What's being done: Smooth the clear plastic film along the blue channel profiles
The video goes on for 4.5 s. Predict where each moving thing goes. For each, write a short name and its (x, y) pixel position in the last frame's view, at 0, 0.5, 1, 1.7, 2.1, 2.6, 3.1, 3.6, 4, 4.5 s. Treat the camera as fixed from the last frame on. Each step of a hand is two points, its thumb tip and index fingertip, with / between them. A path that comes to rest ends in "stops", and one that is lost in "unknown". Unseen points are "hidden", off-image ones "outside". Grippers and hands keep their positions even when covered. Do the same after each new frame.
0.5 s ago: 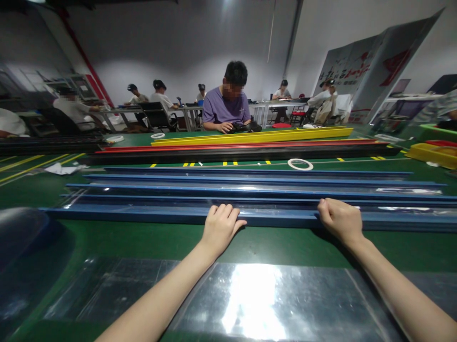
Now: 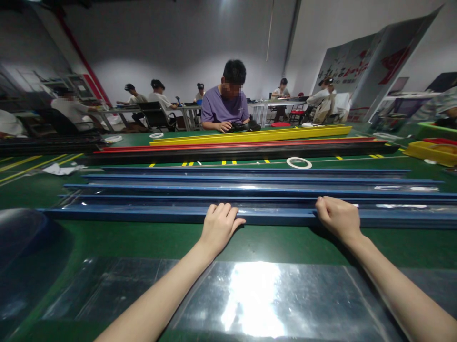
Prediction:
right hand: (318, 200)/(323, 214) (318, 200)/(323, 214) (318, 200)/(323, 214) (318, 200)/(323, 214) (318, 200)/(323, 214) (317, 200)/(323, 214) (317, 200)/(323, 213) (313, 201)/(321, 214) (308, 203)/(318, 215) (268, 200)/(278, 212)

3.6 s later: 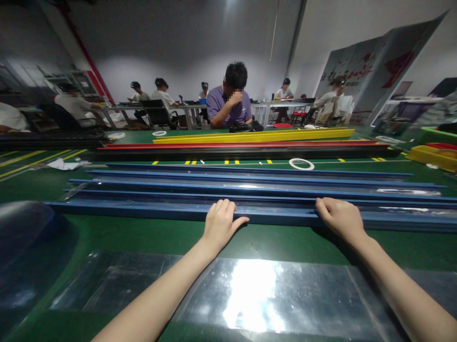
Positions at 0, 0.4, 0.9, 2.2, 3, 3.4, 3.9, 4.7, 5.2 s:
blue channel profile lined with clear film: (252, 212) (252, 211) (252, 212) (259, 212) (266, 212) stops
right hand: (316, 202)/(323, 215) (311, 204)/(320, 216) (272, 200)/(281, 212) (284, 201)/(289, 210) (302, 203)/(310, 212) (290, 201)/(296, 211) (280, 201)/(286, 212) stops

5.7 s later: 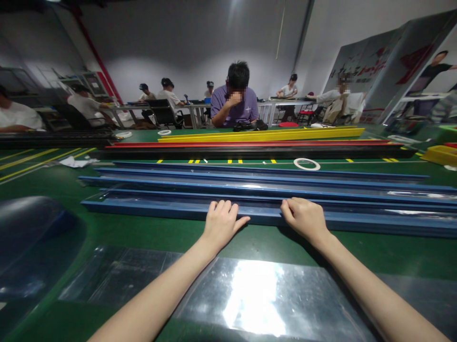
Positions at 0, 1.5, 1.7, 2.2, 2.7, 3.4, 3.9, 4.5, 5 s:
blue channel profile lined with clear film: (269, 212) (269, 212) (271, 213) (282, 214) stops
right hand: (284, 202)/(290, 214) (284, 202)/(290, 213) (285, 201)/(290, 213) (314, 203)/(321, 218) (315, 205)/(323, 218) (283, 206)/(289, 216) stops

